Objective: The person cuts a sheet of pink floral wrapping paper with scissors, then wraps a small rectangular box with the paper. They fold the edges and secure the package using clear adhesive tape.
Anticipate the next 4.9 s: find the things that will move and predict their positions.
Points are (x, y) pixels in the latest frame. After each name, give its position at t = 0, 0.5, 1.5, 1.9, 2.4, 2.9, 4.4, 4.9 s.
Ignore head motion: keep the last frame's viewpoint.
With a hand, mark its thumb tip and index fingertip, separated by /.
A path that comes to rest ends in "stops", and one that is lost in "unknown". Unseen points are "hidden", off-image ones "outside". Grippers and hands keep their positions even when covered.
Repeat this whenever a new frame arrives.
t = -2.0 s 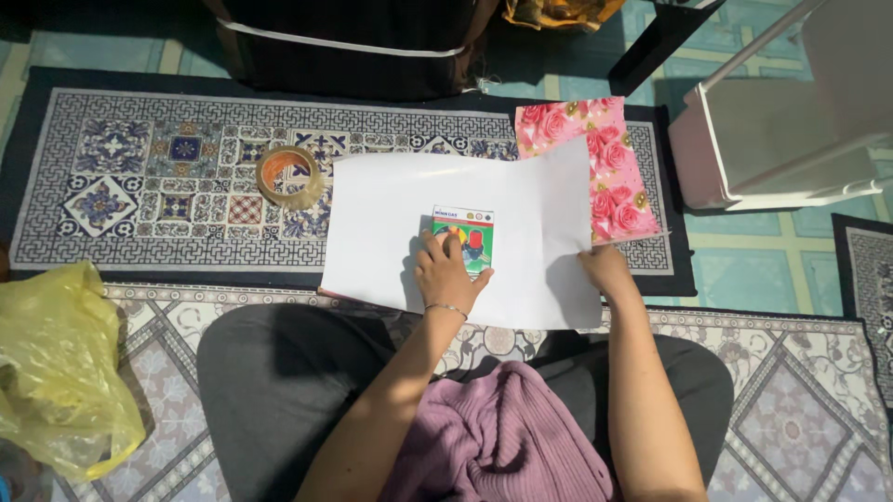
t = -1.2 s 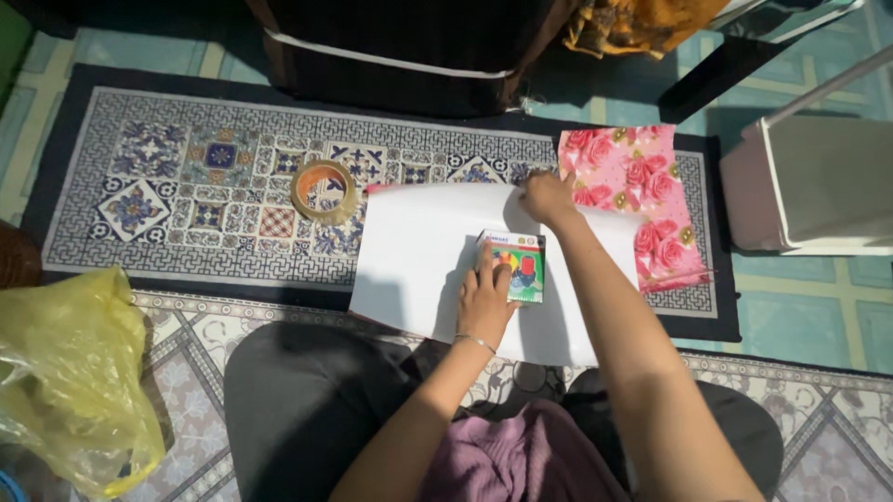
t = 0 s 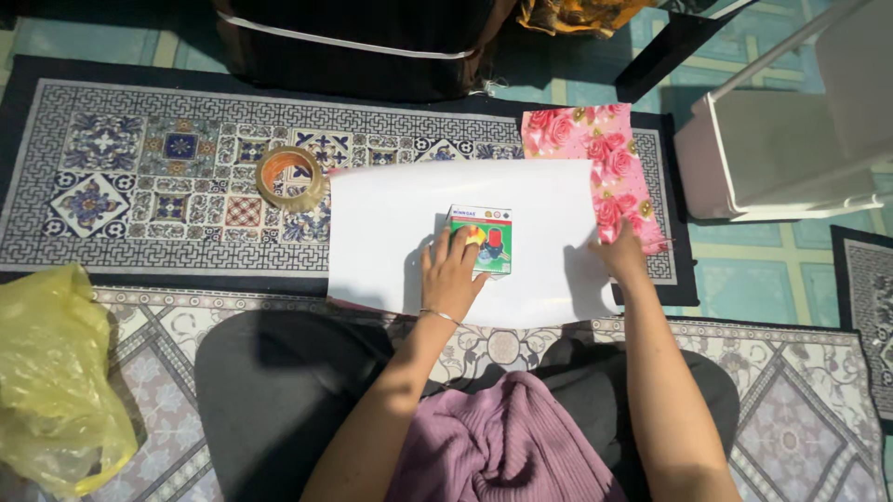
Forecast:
large pink floral wrapping sheet with white back: (467, 240) (472, 237) (469, 237) (462, 242) (450, 231) (448, 226) (447, 228) (450, 222)
left hand: (485, 277)/(475, 247) (485, 272)/(480, 244) (479, 260)/(467, 222) (483, 263)/(464, 220) (485, 238)/(475, 240) (471, 252)/(460, 249) (459, 246)/(456, 220) (464, 243)/(461, 218)
right hand: (582, 242)/(624, 207) (583, 231)/(580, 233) (535, 214)/(526, 208) (531, 179)/(526, 180) (526, 228)/(514, 215) (515, 257)/(525, 226) (502, 207)/(524, 190) (495, 242)/(513, 236)

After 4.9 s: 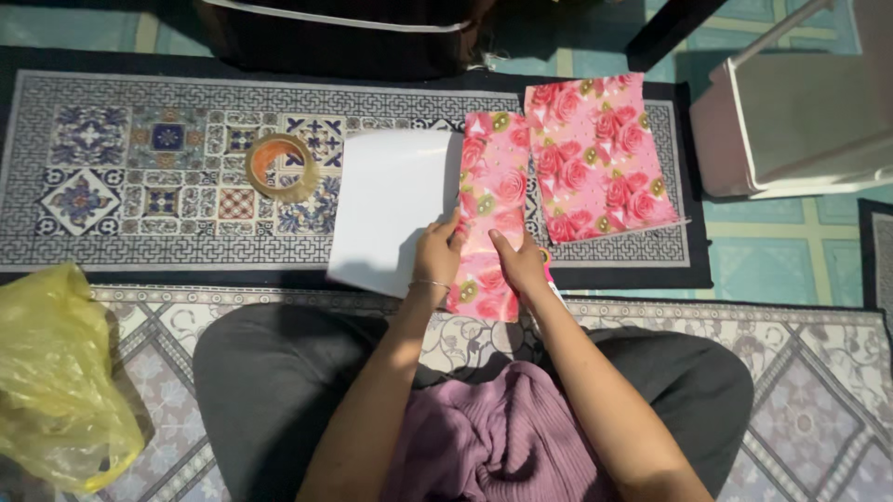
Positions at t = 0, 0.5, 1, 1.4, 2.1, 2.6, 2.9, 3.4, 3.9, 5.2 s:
roll of clear adhesive tape: (282, 167) (282, 167) (282, 167) (282, 167) (282, 167) (267, 169) (341, 176) (459, 265) (487, 260) (503, 254)
left hand: (461, 237)/(458, 210) (461, 236)/(455, 227) (461, 235)/(461, 231) (453, 233)/(449, 227) (452, 233)/(451, 228) (287, 191)/(285, 178) (363, 204)/(356, 182) (466, 252)/(456, 241) (466, 276)/(476, 252) (497, 265)/(490, 255)
right hand: (494, 234)/(512, 226) (490, 237)/(507, 225) (484, 276)/(500, 257) (495, 262)/(506, 257) (507, 253)/(520, 240) (452, 273)/(467, 224) (467, 261)/(472, 227) (476, 267)/(473, 219) (493, 242)/(497, 214) (504, 225)/(492, 211)

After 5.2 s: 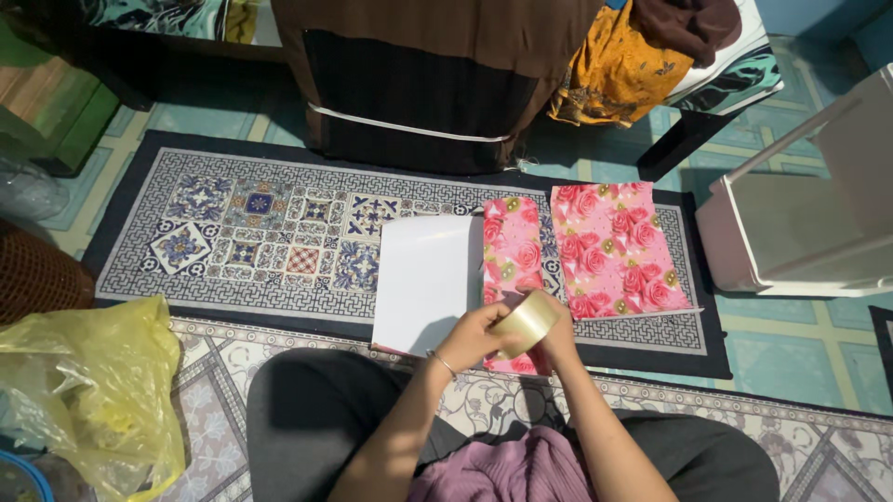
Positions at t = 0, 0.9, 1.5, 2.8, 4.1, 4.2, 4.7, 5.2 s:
roll of clear adhesive tape: (525, 323) (519, 326) (516, 328) (481, 301) stops
left hand: (519, 336)/(513, 327) (506, 325)/(517, 325) (511, 316)/(507, 327) (489, 307)/(467, 272) (487, 314)/(487, 287) (487, 316)/(487, 288) (486, 318)/(485, 290) (494, 307)/(489, 286)
right hand: (528, 301)/(517, 287) (518, 312)/(513, 293) (516, 314)/(511, 295) (483, 344)/(493, 322) (483, 343)/(489, 319) stops

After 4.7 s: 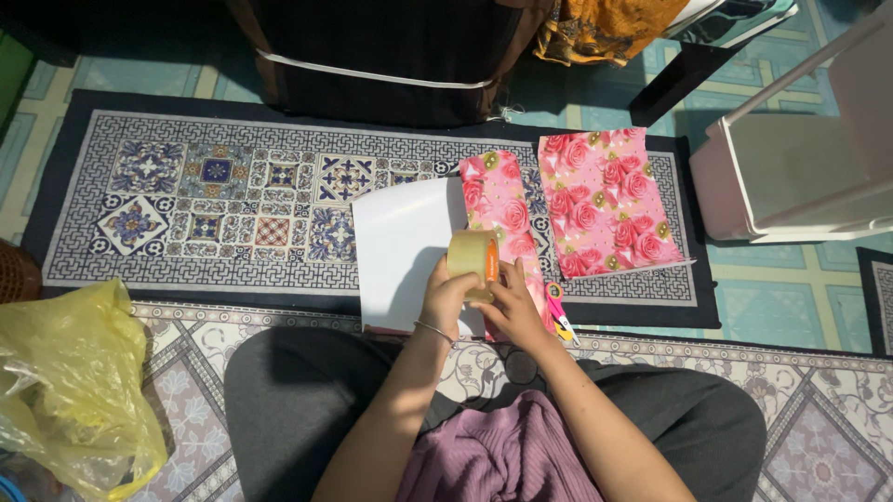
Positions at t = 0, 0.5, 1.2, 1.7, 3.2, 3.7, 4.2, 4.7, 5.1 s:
left hand: (477, 280)/(475, 250) (486, 269)/(480, 247) (498, 282)/(486, 246) (477, 274)/(476, 255) (472, 266)/(472, 257) (473, 266)/(467, 260) (462, 278)/(461, 247) (466, 270)/(466, 259) (469, 272)/(467, 264)

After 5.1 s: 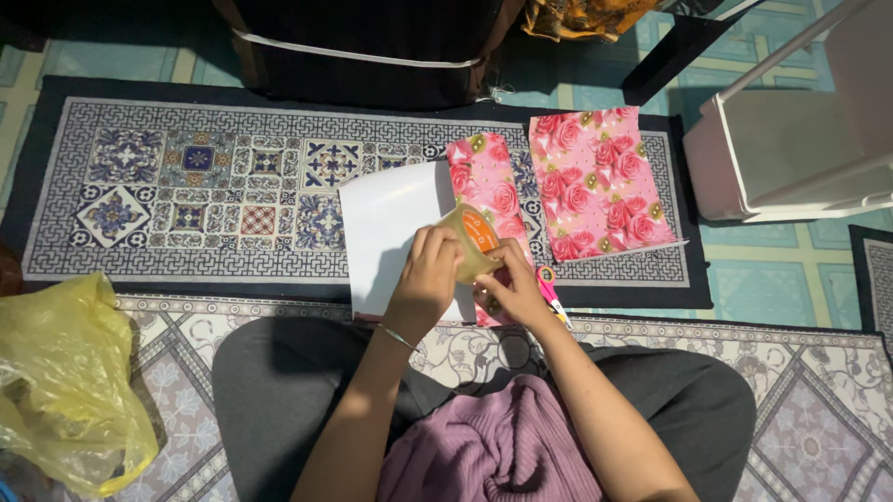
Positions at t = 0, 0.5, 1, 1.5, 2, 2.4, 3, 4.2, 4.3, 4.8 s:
roll of clear adhesive tape: (469, 243) (468, 247) (466, 252) (461, 252) (458, 251) (450, 253) (439, 305) (466, 297) (467, 298) (462, 311)
left hand: (461, 258)/(459, 249) (454, 255)/(461, 238) (449, 260)/(454, 248) (450, 262)/(455, 238) (441, 260)/(438, 254) (450, 256)/(444, 257) (451, 275)/(452, 278) (470, 274)/(465, 276) (469, 276)/(465, 278) (468, 296)/(456, 294)
right hand: (476, 278)/(486, 261) (478, 278)/(486, 257) (476, 274)/(485, 259) (467, 272)/(478, 254) (466, 271)/(477, 256) (462, 274)/(473, 255) (482, 261)/(491, 235) (511, 243)/(528, 213) stops

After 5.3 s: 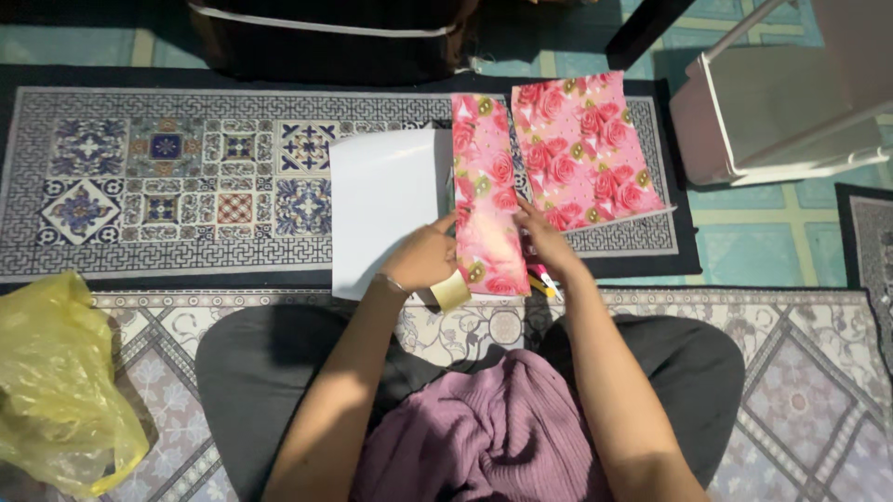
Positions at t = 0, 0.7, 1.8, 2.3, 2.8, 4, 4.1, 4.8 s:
large pink floral wrapping sheet with white back: (438, 206) (444, 210) (442, 211) (441, 209) (443, 209) (451, 210) (456, 215) (448, 213)
roll of clear adhesive tape: (446, 286) (445, 278) (444, 278) (444, 277) (446, 280) (446, 273) (447, 273) (243, 218)
pink-handled scissors: (540, 273) (537, 270) (544, 293) (489, 286) (469, 271) (515, 240) (514, 240) (518, 233)
left hand: (454, 261)/(445, 264) (444, 264)/(438, 259) (443, 256)/(441, 252) (444, 253)/(444, 251) (449, 253)/(448, 252) (451, 298)/(461, 233) (452, 296)/(456, 233) (282, 205)/(282, 158)
right hand: (519, 219)/(513, 203) (550, 280)/(538, 265) (572, 309)/(548, 281) (526, 294)/(511, 262) (514, 278)/(489, 250) (520, 241)/(534, 200) (516, 241)/(531, 201) (512, 232)/(535, 194)

